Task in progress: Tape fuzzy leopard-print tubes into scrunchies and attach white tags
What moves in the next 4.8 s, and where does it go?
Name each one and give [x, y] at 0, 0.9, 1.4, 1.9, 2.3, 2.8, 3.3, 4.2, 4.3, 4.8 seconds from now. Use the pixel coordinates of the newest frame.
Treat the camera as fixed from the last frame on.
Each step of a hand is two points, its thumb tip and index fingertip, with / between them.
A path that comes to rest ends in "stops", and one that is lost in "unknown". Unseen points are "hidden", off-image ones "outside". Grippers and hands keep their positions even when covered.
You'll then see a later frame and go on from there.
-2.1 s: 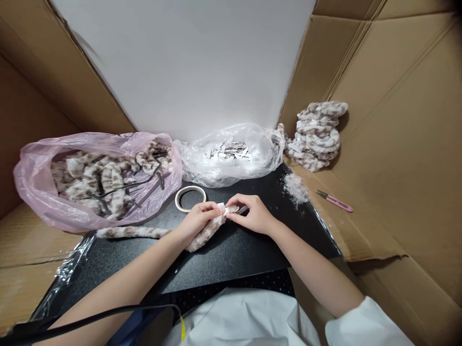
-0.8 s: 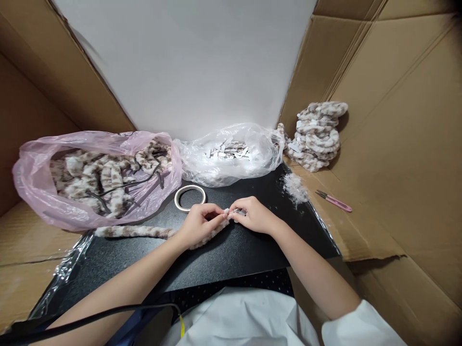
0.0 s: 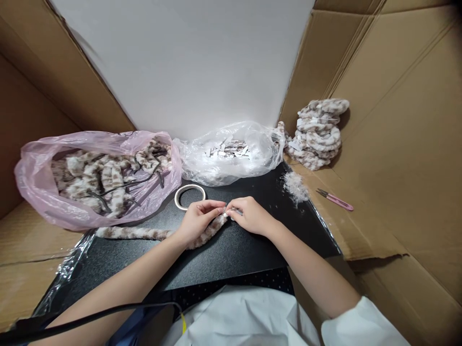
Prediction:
white tag: hidden [237, 212] [235, 215] [238, 214] [238, 213] [232, 220] stops
left hand: [228, 210]/[226, 207] [224, 216]/[230, 212] [229, 216]/[228, 209] [225, 221]/[232, 220] [222, 216]/[223, 202] [225, 217]/[224, 211] [231, 221]/[232, 233] [231, 228]/[226, 223] [228, 224]/[227, 218] [225, 220]/[225, 218]
right hand: [228, 212]/[225, 216] [228, 208]/[234, 208] [228, 212]/[232, 210] [228, 213]/[230, 212] [228, 210]/[228, 210] [223, 214]/[230, 212] [222, 217]/[230, 216] [225, 214]/[232, 215] stops

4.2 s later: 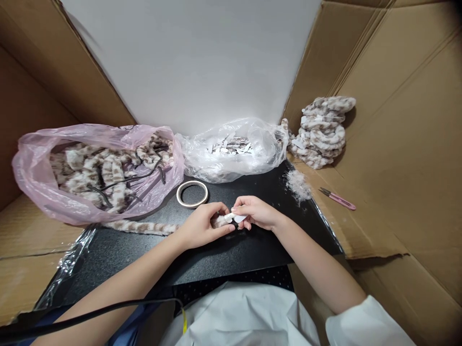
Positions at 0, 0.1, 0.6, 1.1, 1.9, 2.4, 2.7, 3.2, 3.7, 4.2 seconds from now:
fuzzy leopard-print tube: [172, 230] [172, 229] [171, 230] [158, 230] [172, 234] [175, 231] [186, 233] [187, 233] [189, 234] [190, 234]
pink thread snips: [338, 199] [338, 199] [338, 199] [338, 199] [335, 196] [319, 189] [262, 208] [260, 208] [258, 208] [256, 210]
left hand: [234, 225]/[229, 220] [232, 221]/[230, 215] [229, 217]/[228, 215] [224, 205]/[227, 213] [239, 210]/[241, 201] [247, 208]/[246, 201] [250, 211]/[249, 202] [249, 212]/[250, 202] [250, 214]/[251, 205] [250, 216]/[251, 207]
right hand: [228, 211]/[235, 212] [229, 210]/[236, 210] [228, 210]/[236, 210] [236, 212]/[235, 216] [327, 197]/[329, 195] [313, 191]/[312, 188] [256, 215]/[258, 211] [255, 213]/[257, 210] [251, 214]/[254, 209] [249, 215]/[253, 210]

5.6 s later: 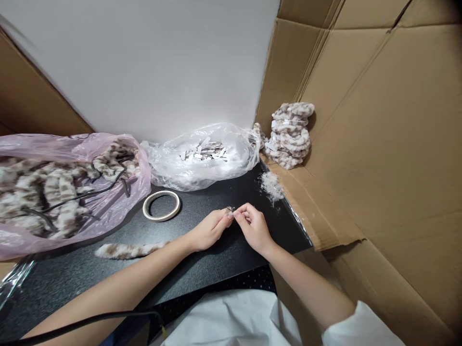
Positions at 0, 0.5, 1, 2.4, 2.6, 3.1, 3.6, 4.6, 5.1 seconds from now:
fuzzy leopard-print tube: [160, 247] [160, 246] [147, 247] [115, 264] [116, 265] [121, 265] [118, 265] [127, 260] [103, 261]
white tag: hidden hidden hidden [211, 195] [209, 200] [210, 198] [219, 200] [205, 207] hidden
pink thread snips: hidden hidden [293, 186] [312, 193] stops
left hand: [234, 213]/[226, 227] [229, 210]/[223, 225] [222, 209]/[227, 205] [207, 211]/[209, 219] [206, 212]/[206, 218] [209, 215]/[211, 221] [203, 208]/[211, 227] [202, 219]/[203, 227] [176, 203]/[182, 209]
right hand: [234, 212]/[236, 218] [239, 211]/[240, 219] [283, 187]/[286, 183] [212, 199]/[208, 201] [212, 203]/[209, 205] [208, 209]/[205, 205] [210, 207]/[209, 211] [202, 217]/[201, 221] [188, 240]/[186, 216]

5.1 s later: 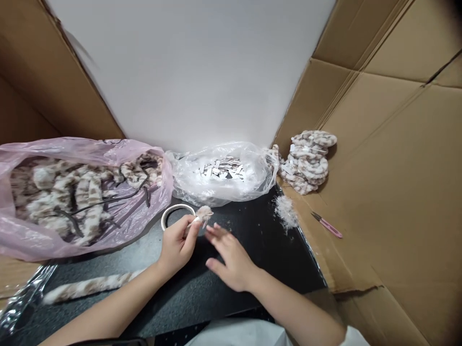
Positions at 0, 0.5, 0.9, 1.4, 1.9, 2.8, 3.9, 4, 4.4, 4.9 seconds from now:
fuzzy leopard-print tube: [130, 279] [135, 271] [134, 272] [136, 277] [154, 272] [141, 275] [144, 274] [158, 273] [205, 240] [218, 228]
left hand: [199, 222]/[202, 228] [197, 219]/[198, 227] [200, 222]/[200, 229] [206, 225]/[205, 232] [226, 236]/[225, 240] unknown
right hand: [206, 263]/[204, 234] [251, 227]/[260, 208] [232, 232]/[234, 209] [232, 272]/[230, 233] [235, 251]/[228, 241] [223, 256]/[221, 254] [235, 235]/[225, 228] [231, 233]/[224, 223] [225, 231]/[228, 222] [225, 231]/[228, 223]

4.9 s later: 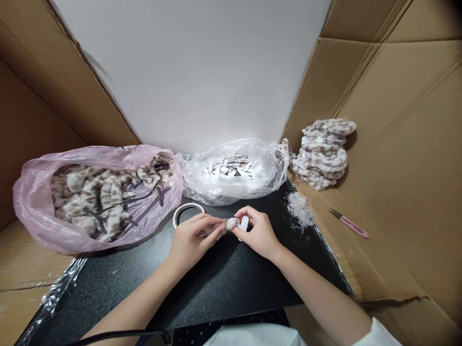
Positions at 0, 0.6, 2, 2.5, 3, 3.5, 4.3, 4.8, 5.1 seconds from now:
fuzzy leopard-print tube: [225, 226] [219, 228] [211, 232] [197, 273] [197, 277] [199, 284] [205, 283] [206, 293] [206, 297]
white tag: [244, 225] [233, 237] [232, 235] [222, 237] [223, 247] [232, 245] [230, 238] [242, 235] [240, 241]
left hand: [223, 227]/[223, 224] [216, 228]/[219, 223] [222, 231]/[220, 234] [225, 228]/[225, 233] [226, 234]/[226, 235] [226, 233]/[224, 236] [229, 228]/[219, 240] [224, 222]/[226, 245] [231, 232]/[221, 245]
right hand: [233, 229]/[235, 221] [234, 228]/[237, 220] [226, 232]/[232, 223] [223, 240]/[231, 225] [228, 241]/[232, 228] [235, 223]/[237, 219] [231, 228]/[233, 220] [234, 232]/[226, 231] [232, 236]/[222, 233]

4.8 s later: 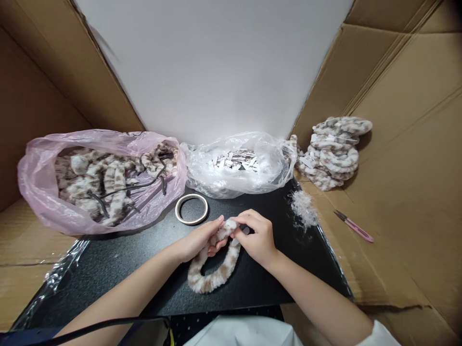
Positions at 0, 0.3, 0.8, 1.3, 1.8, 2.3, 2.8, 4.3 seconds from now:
fuzzy leopard-print tube: [206, 284] [204, 288] [209, 288] [215, 287] [216, 287] [208, 292] stops
white tag: [245, 230] [242, 235] [242, 232] [240, 230] [243, 229] [234, 242] [233, 243] [242, 243]
white tape roll: [192, 209] [192, 209] [192, 209] [192, 209] [192, 209] [192, 209] [192, 209] [214, 158]
left hand: [227, 215]/[228, 239] [233, 226]/[223, 238] [230, 223]/[229, 231] [227, 221]/[224, 220] [227, 216]/[228, 223] [227, 215]/[225, 226] [231, 222]/[229, 225] [217, 181]/[207, 188]
right hand: [236, 226]/[228, 224] [234, 230]/[224, 226] [231, 226]/[226, 226] [231, 225]/[229, 225] [233, 225]/[231, 226] [231, 227]/[229, 228] [233, 228]/[232, 229] [227, 165]/[238, 158]

